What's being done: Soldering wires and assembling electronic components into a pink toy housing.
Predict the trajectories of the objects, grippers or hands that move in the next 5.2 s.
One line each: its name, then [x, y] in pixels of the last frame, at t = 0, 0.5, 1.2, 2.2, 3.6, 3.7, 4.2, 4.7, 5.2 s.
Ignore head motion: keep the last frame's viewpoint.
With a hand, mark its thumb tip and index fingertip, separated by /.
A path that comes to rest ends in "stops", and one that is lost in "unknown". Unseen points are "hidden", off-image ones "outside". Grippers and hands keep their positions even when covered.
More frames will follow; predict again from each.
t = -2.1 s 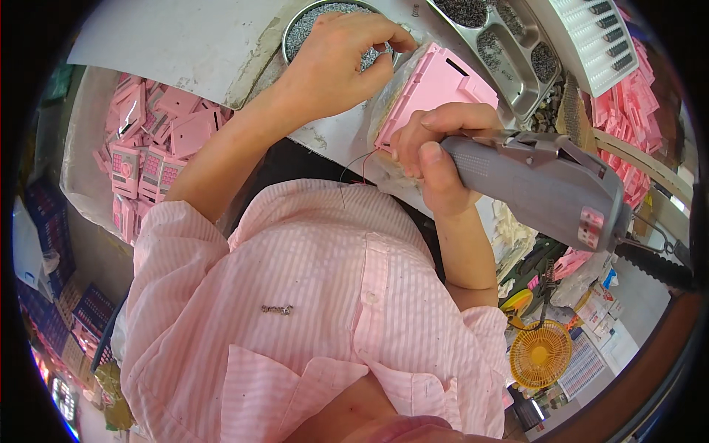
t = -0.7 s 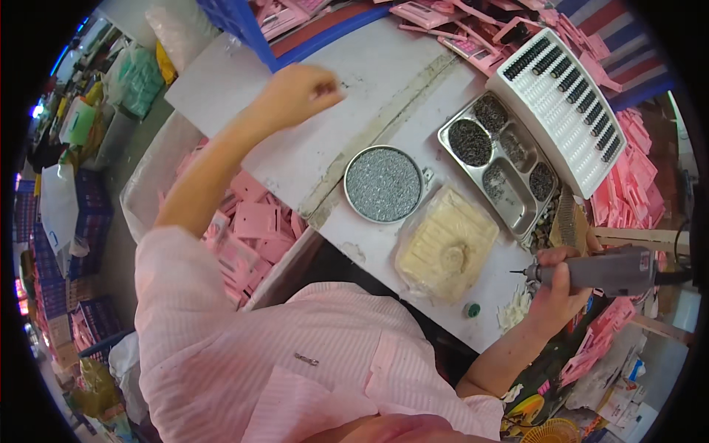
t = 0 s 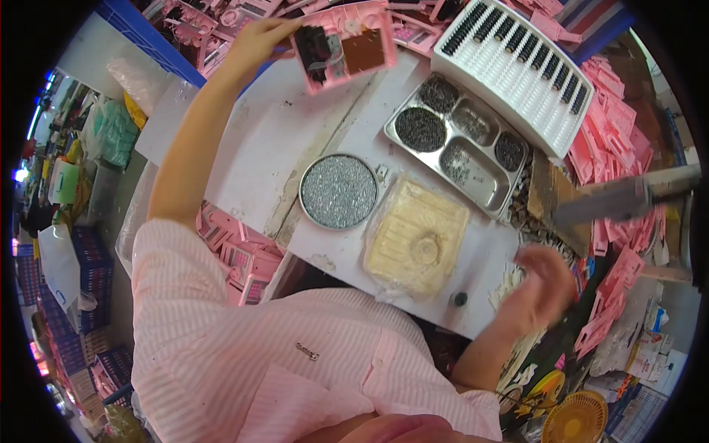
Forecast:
open pink toy housing with circuit board and wires: [345, 45] [427, 257] [428, 240] [420, 235] [417, 234] [419, 234] [420, 235] [422, 240] [417, 233]
left hand: [301, 25]/[303, 33] [368, 216]/[373, 224] [402, 276]/[414, 263] [395, 285]/[414, 279] [346, 299]/[350, 295] [350, 300]/[356, 292] [368, 276]/[372, 266] [372, 278]/[374, 269] [366, 273]/[372, 263]
right hand: [526, 264]/[544, 242] [532, 251]/[463, 206] [465, 246]/[463, 228] [436, 264]/[442, 241] [374, 277]/[382, 263] [372, 277]/[380, 262] [559, 160]/[562, 161] [491, 40]/[497, 41] [528, 255]/[531, 248]

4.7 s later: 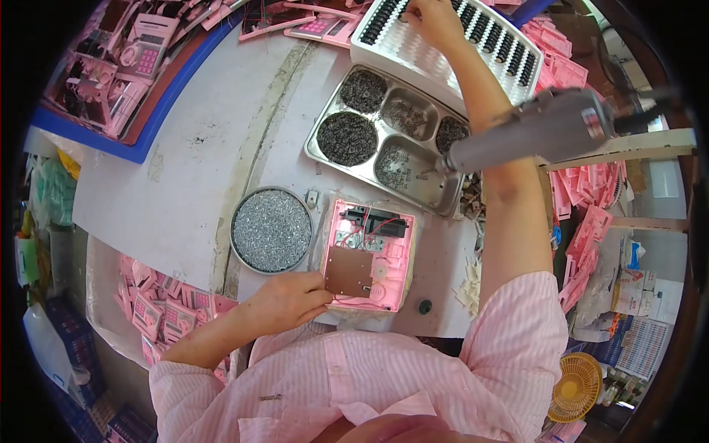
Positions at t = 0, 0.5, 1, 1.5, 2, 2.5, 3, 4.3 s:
small round black speaker: hidden [477, 248] [374, 287] stops
white plastic latch: hidden hidden hidden hidden hidden [436, 314] [383, 324] [399, 267]
left hand: [326, 311]/[326, 302] [319, 307]/[322, 297] [319, 305]/[322, 296] [312, 304]/[317, 295] [398, 172]/[394, 166] [390, 233]/[392, 225] [360, 307]/[357, 297] [361, 313]/[379, 292]
right hand: [406, 14]/[414, 14] [486, 244]/[487, 235] [376, 291]/[383, 286] [413, 297]/[420, 285] [450, 260]/[454, 254] [432, 320]/[437, 300] [389, 329]/[388, 316] [410, 272]/[409, 257]

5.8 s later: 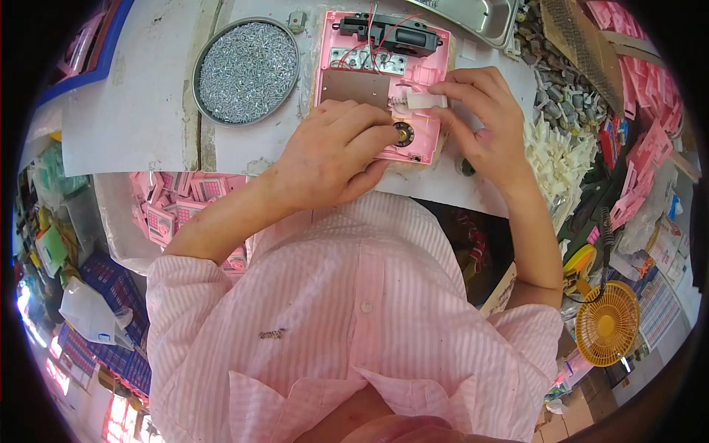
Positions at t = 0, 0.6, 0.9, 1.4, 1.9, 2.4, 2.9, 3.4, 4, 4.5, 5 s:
small gray motor: hidden hidden hidden [498, 102] [488, 119] [486, 102] [486, 102] [486, 102] [487, 101] [517, 136] [542, 141]
left hand: [375, 162]/[393, 137] [377, 165]/[405, 121] [385, 162]/[417, 119] [398, 110]/[395, 98] [377, 129]/[361, 118] [318, 167]/[310, 163] [314, 169]/[305, 163] [376, 144]/[387, 129] [390, 125]/[396, 112] [496, 142]/[497, 127] [556, 35]/[548, 21]
right hand: [442, 116]/[437, 93] [476, 112]/[473, 92] [525, 70]/[530, 54] [490, 120]/[502, 85] [474, 135]/[494, 107] [391, 137]/[383, 105] [396, 142]/[393, 112] [443, 146]/[447, 134] [490, 112]/[491, 86] [501, 151]/[511, 122] [533, 154]/[543, 123]

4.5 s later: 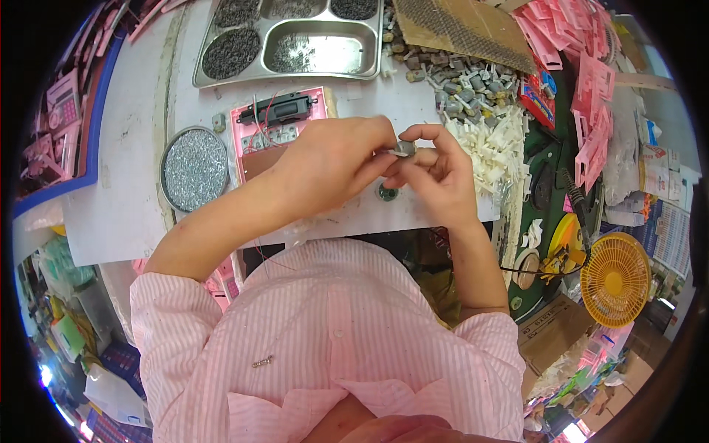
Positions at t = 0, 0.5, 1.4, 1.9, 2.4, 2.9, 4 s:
small gray motor: [404, 147] [444, 139] [441, 150] [442, 152] [439, 171] [398, 187] [326, 221]
left hand: [385, 161]/[381, 149] [430, 33]/[419, 24] [432, 26]/[424, 22] [434, 28]/[426, 26] [455, 37]/[447, 31] [323, 173]/[333, 162] [301, 225]/[317, 220]
right hand: [397, 166]/[401, 137] [438, 155]/[441, 122] [431, 168]/[437, 132] [432, 169]/[439, 134] [431, 186]/[434, 157] [402, 198]/[393, 176] [332, 235]/[318, 202]

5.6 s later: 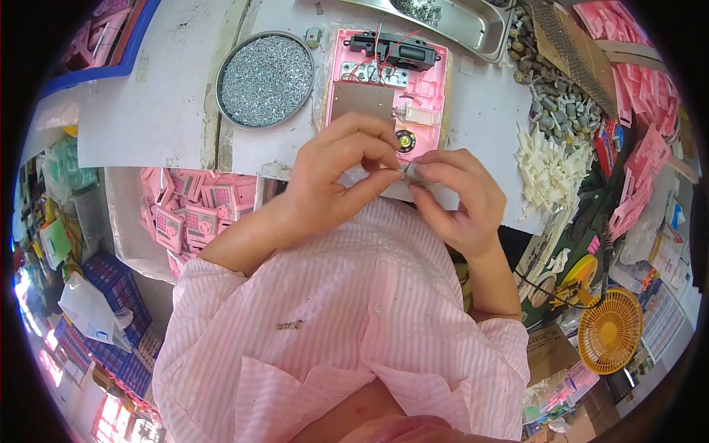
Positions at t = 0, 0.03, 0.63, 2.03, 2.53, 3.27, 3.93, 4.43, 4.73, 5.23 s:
small gray motor: [413, 173] [421, 168] [432, 91] [422, 85] [433, 86] stops
black soldering iron: [605, 236] [605, 236] [605, 236] [605, 236] [605, 257] [603, 284] [502, 171] [494, 165] [492, 165] [504, 165]
left hand: [387, 162]/[387, 146] [386, 152]/[386, 133] [376, 85]/[375, 75] [399, 87]/[406, 69] [402, 93]/[407, 91] [413, 91]/[418, 85] [422, 93]/[424, 82] [423, 91]/[419, 86] stops
right hand: [418, 179]/[427, 162] [426, 175]/[436, 157] [432, 103]/[438, 84] [423, 98]/[428, 89] [573, 208]/[577, 203] [598, 317]/[604, 296] [492, 166]/[507, 154] [477, 158]/[492, 148] [477, 157]/[490, 147] [488, 158]/[503, 148]

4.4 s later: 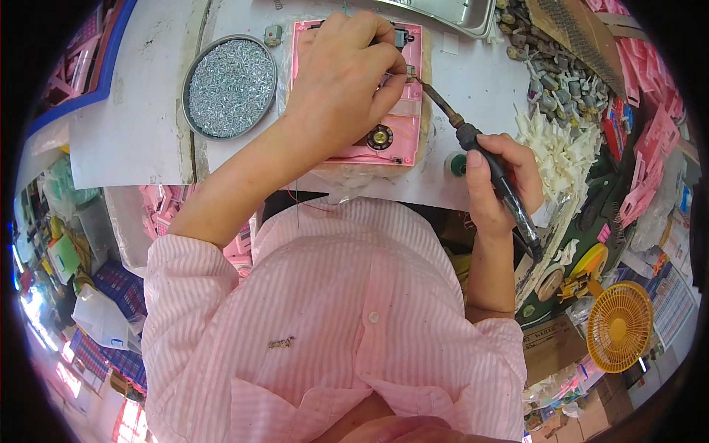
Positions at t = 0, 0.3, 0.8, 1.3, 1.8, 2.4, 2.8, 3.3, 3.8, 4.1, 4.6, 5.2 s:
black soldering iron: [485, 158] [482, 157] [497, 158] [486, 143] [494, 142] [487, 154] [512, 170] [526, 170] [519, 156] [474, 84] [344, 35] [438, 95]
left hand: [398, 78]/[392, 73] [398, 78]/[394, 74] [403, 77]/[392, 71] [413, 72]/[401, 63] [411, 71]/[400, 62] [410, 69]/[399, 63] [400, 71]/[395, 67] [405, 77]/[394, 61] [318, 71]/[314, 60] [363, 58]/[361, 54] [358, 73]/[354, 70] [355, 60]/[349, 47]
right hand: [465, 151]/[482, 138] [465, 150]/[480, 137] [478, 151]/[495, 138] [468, 138]/[484, 125] [468, 137]/[484, 124] [461, 146]/[477, 136] [484, 155]/[502, 145] [499, 153]/[518, 144] [504, 138]/[524, 129] [453, 85]/[471, 47] [373, 60]/[379, 10] [451, 94]/[469, 63]

